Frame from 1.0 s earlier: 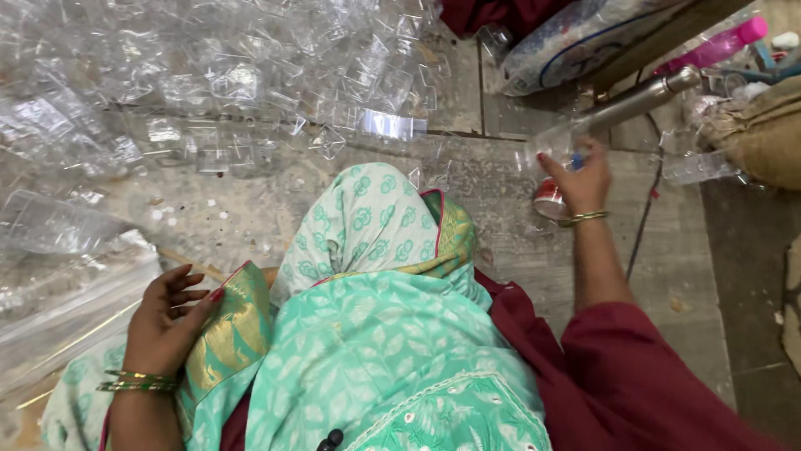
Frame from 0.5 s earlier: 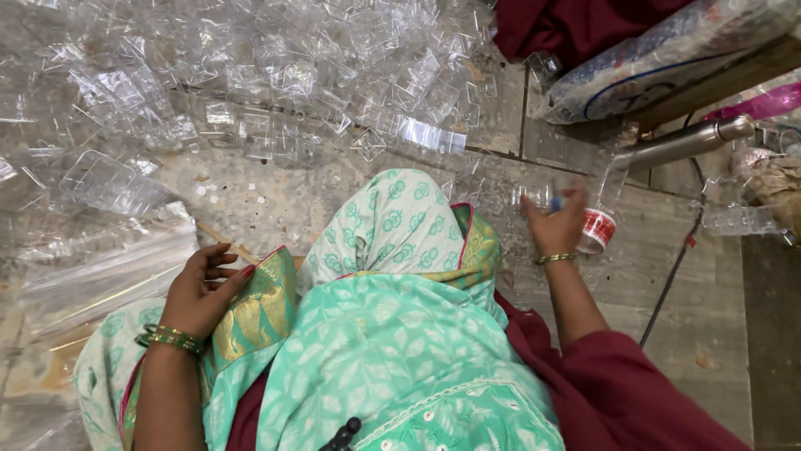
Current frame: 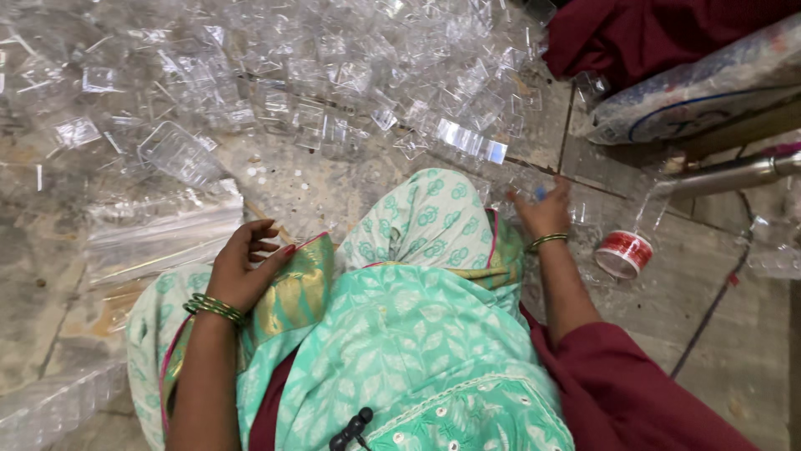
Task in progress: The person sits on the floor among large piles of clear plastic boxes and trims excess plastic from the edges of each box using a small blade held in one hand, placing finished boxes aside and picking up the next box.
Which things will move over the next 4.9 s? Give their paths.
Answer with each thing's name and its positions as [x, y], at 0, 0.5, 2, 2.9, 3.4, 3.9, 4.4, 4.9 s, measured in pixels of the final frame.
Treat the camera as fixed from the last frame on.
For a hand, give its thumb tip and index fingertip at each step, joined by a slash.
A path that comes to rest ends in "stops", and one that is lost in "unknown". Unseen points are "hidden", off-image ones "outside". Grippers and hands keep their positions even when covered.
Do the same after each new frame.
blue utility knife: [539, 193] hidden [331, 83] [273, 146] [301, 148] [292, 128] [304, 148] [306, 147]
clear plastic box: hidden hidden [241, 176] [247, 192] [266, 190] [242, 178] [261, 179] [257, 178]
clear plastic box: [513, 193] hidden [305, 107] hidden hidden hidden hidden hidden
left hand: [290, 252]/[270, 220] outside/[557, 392] [282, 175]/[225, 141] [179, 164]/[252, 157] [230, 165]/[277, 171] [278, 189]/[220, 152] [277, 203]/[237, 150] [269, 205]/[237, 146]
right hand: [509, 195]/[560, 179] [492, 135]/[487, 145] [305, 83]/[317, 71] [248, 159]/[241, 155] [284, 172]/[282, 172] [292, 174]/[283, 135] [287, 205]/[295, 157] [282, 202]/[290, 158]

